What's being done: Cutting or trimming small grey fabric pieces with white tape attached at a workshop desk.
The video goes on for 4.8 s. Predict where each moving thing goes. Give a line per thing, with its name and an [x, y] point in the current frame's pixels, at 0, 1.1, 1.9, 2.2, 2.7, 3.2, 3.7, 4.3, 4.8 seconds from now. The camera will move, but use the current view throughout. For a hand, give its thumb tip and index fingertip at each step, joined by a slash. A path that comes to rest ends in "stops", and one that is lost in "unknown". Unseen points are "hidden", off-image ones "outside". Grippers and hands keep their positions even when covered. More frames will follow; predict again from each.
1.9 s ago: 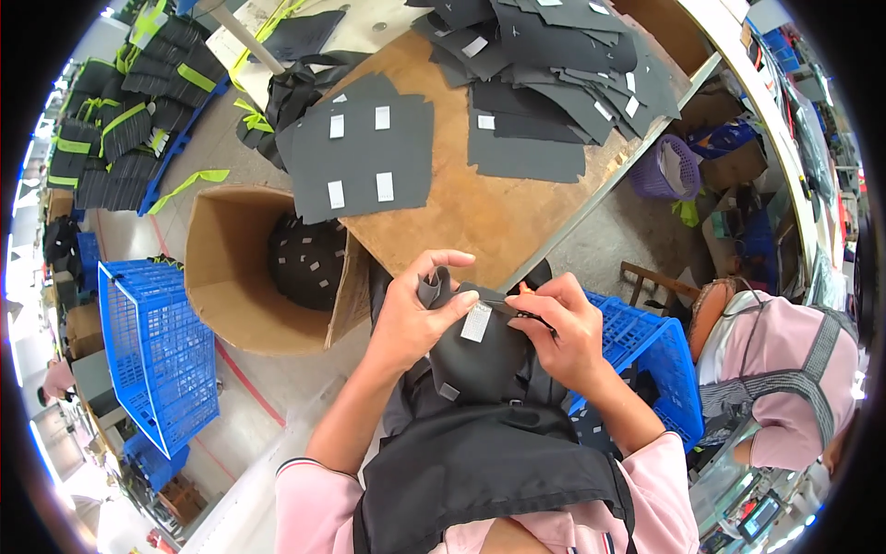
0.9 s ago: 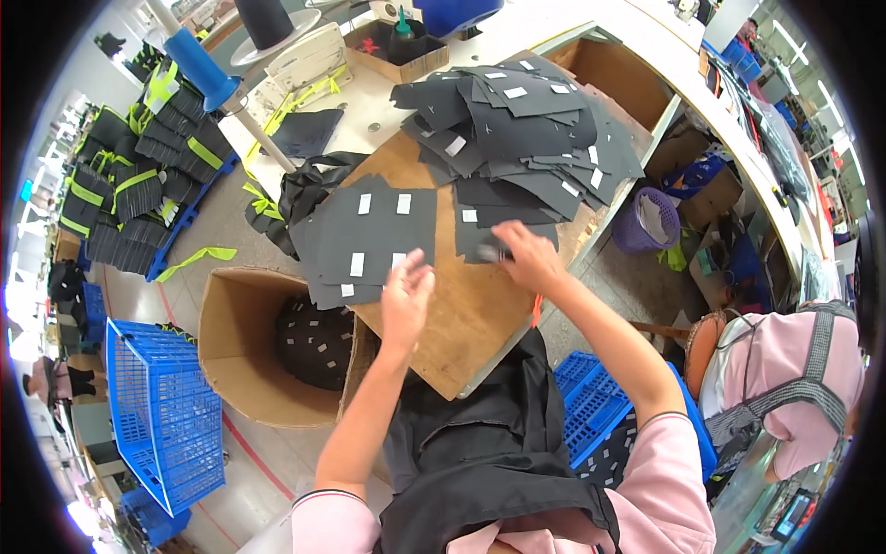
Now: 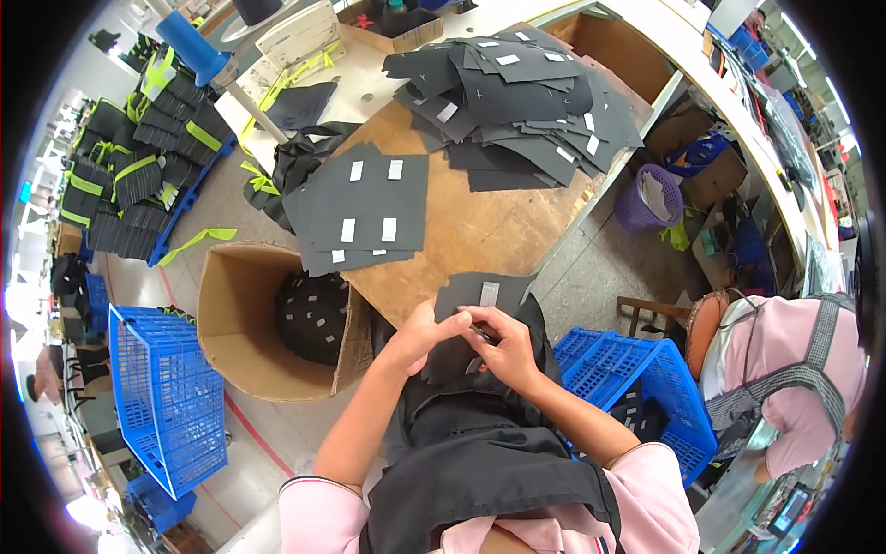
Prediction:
thread snips with orange cord: [483, 332] [490, 336] [513, 330] [521, 328] [515, 341] [514, 333] [509, 336] [541, 324] [529, 327]
grey fabric piece with white tape: [473, 316] [458, 364] [462, 364] [478, 372] [474, 362] [470, 362] [467, 364] [452, 316] [478, 325]
left hand: [455, 301]/[469, 285] [456, 327]/[458, 326] [452, 323]/[458, 329] [479, 352]/[466, 330] [466, 333]/[468, 310] [460, 336]/[467, 308] [467, 336]/[468, 307] [420, 298]/[409, 272] [487, 345]/[468, 241]
right hand: [466, 332]/[464, 312] [494, 347]/[497, 322] [501, 337]/[505, 314] [502, 349]/[515, 338] [516, 351]/[522, 326] [524, 345]/[519, 329] [522, 344]/[512, 328] [523, 343]/[530, 304] [511, 340]/[520, 327]

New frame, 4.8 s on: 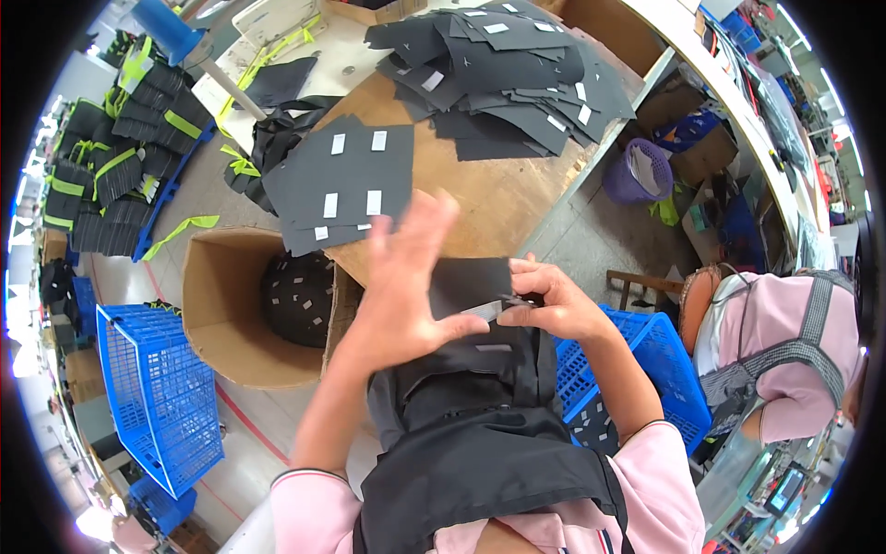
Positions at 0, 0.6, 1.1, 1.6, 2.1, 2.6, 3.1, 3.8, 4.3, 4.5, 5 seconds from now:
thread snips with orange cord: [522, 299] [482, 299] [481, 297] [475, 301] [501, 303] [508, 297] [490, 318] [488, 319] [490, 311] [488, 313] [530, 179]
grey fabric piece with white tape: [468, 298] [441, 324] [447, 323] [449, 324] [452, 324] [454, 338] [454, 337] [456, 338] [459, 337] [457, 333] [341, 211]
left hand: [478, 319]/[454, 208] [461, 304]/[451, 284] [458, 300]/[446, 283] [461, 300]/[448, 283] [461, 305]/[449, 286] [442, 292]/[434, 276] [447, 291]/[444, 276] [450, 289]/[441, 273] [455, 288]/[446, 272] [454, 286]/[445, 271] [299, 176]/[243, 162]
right hand: [503, 314]/[512, 300] [477, 313]/[485, 285] [471, 307]/[479, 286] [469, 309]/[478, 288] [482, 308]/[490, 284] [490, 314]/[498, 307] [491, 325]/[498, 300] [492, 329]/[494, 307] [492, 320]/[495, 300] [496, 321]/[497, 302] [506, 177]/[514, 158]

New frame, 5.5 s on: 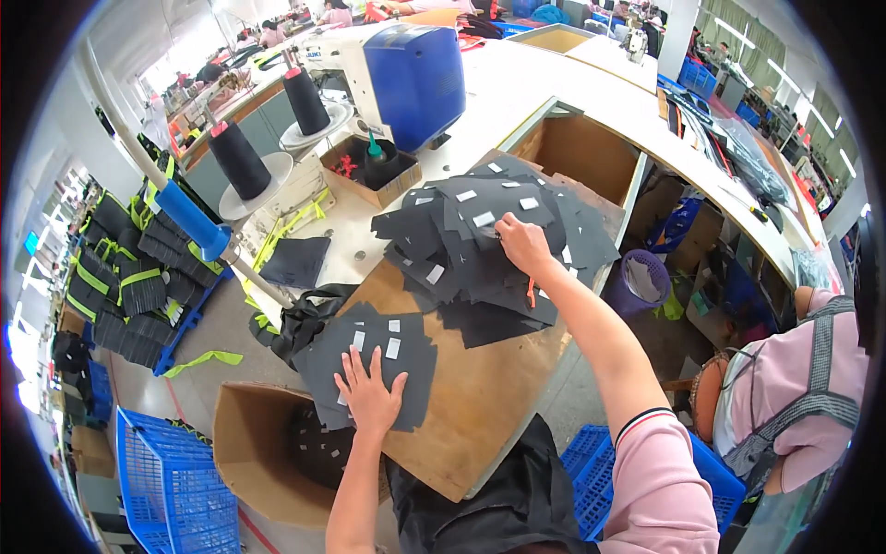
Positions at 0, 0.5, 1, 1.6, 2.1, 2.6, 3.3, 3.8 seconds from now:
thread snips with orange cord: [496, 231] [523, 286] [536, 398] [505, 458] [488, 469] [486, 473] [488, 476] [514, 460]
grey fabric piece with white tape: [501, 208] [513, 289] [492, 414] [455, 483] [454, 497] [450, 500] [454, 499] [481, 499]
left hand: [403, 376]/[375, 351] [477, 353]/[451, 321] [470, 414]/[468, 399] [469, 473]/[445, 431] [473, 483]/[433, 430] [473, 488]/[437, 435] [476, 489]/[443, 436] [478, 480]/[476, 467]
right hand: [502, 237]/[503, 232] [532, 294]/[527, 268] [519, 403]/[512, 381] [498, 463]/[503, 445] [495, 475]/[495, 463] [494, 479]/[493, 466] [499, 481]/[497, 471] [498, 482]/[502, 470]

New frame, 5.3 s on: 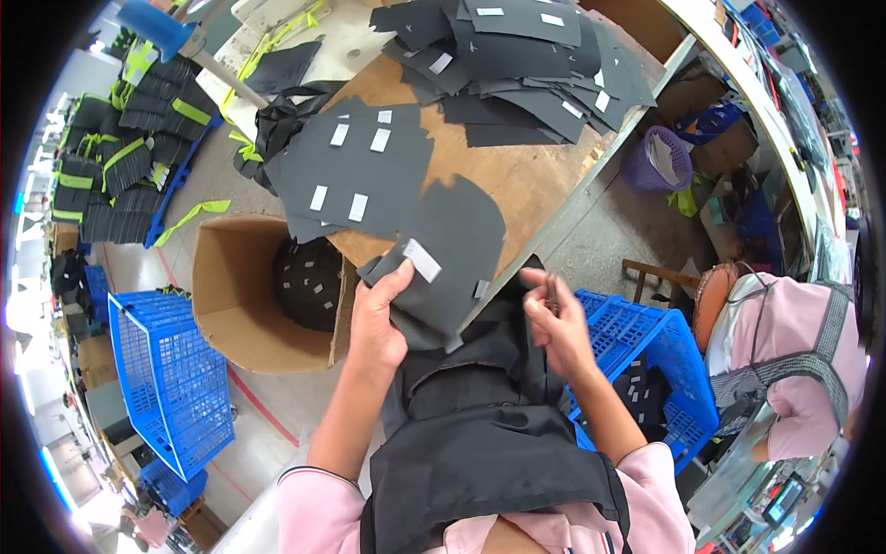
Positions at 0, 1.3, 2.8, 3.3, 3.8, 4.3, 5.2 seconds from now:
thread snips with orange cord: [551, 296] [501, 302] [504, 306] [571, 177] [518, 42] [497, 212] [497, 278]
grey fabric piece with white tape: [443, 263] [454, 332] [476, 325] [380, 206] [368, 175] [355, 166] [355, 166]
grey fabric piece with white tape: [521, 18] [521, 18] [521, 18] [521, 18] [517, 9] [506, 153] [458, 328]
left hand: [405, 265]/[412, 248] [460, 293]/[468, 290] [471, 301]/[455, 281] [340, 175]/[307, 152] [381, 189]/[357, 157] [441, 192]/[453, 174] [455, 270]/[463, 265]
right hand: [525, 303]/[527, 276] [503, 314]/[508, 288] [512, 322]/[514, 298] [547, 179]/[558, 163] [526, 45]/[529, 34] [497, 218]/[495, 202] [500, 289]/[503, 271]

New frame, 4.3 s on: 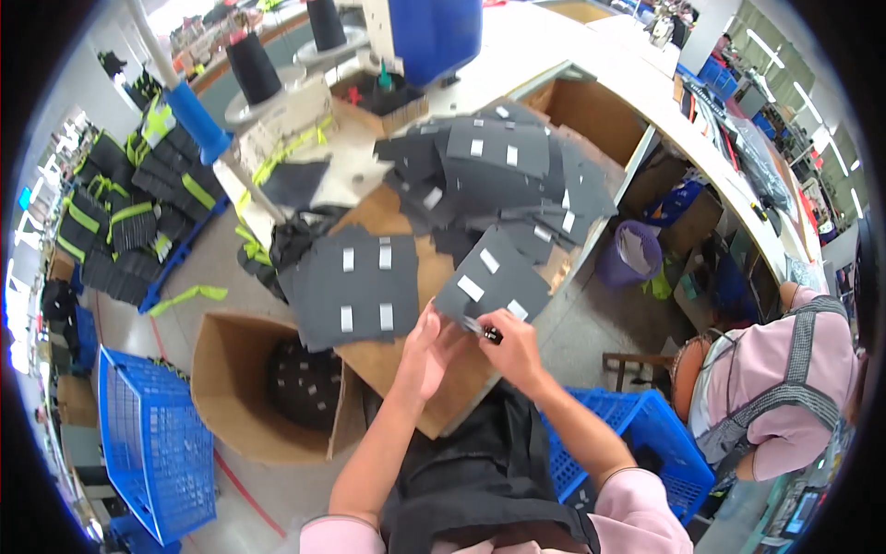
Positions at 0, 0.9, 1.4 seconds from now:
thread snips with orange cord: [485, 331] [485, 385] [487, 393]
grey fabric piece with white tape: [491, 285] [456, 424] [452, 430]
left hand: [440, 317]/[448, 301] [452, 380]/[457, 376] [453, 388]/[460, 386]
right hand: [484, 335]/[483, 322] [488, 394]/[490, 379] [496, 402]/[494, 386]

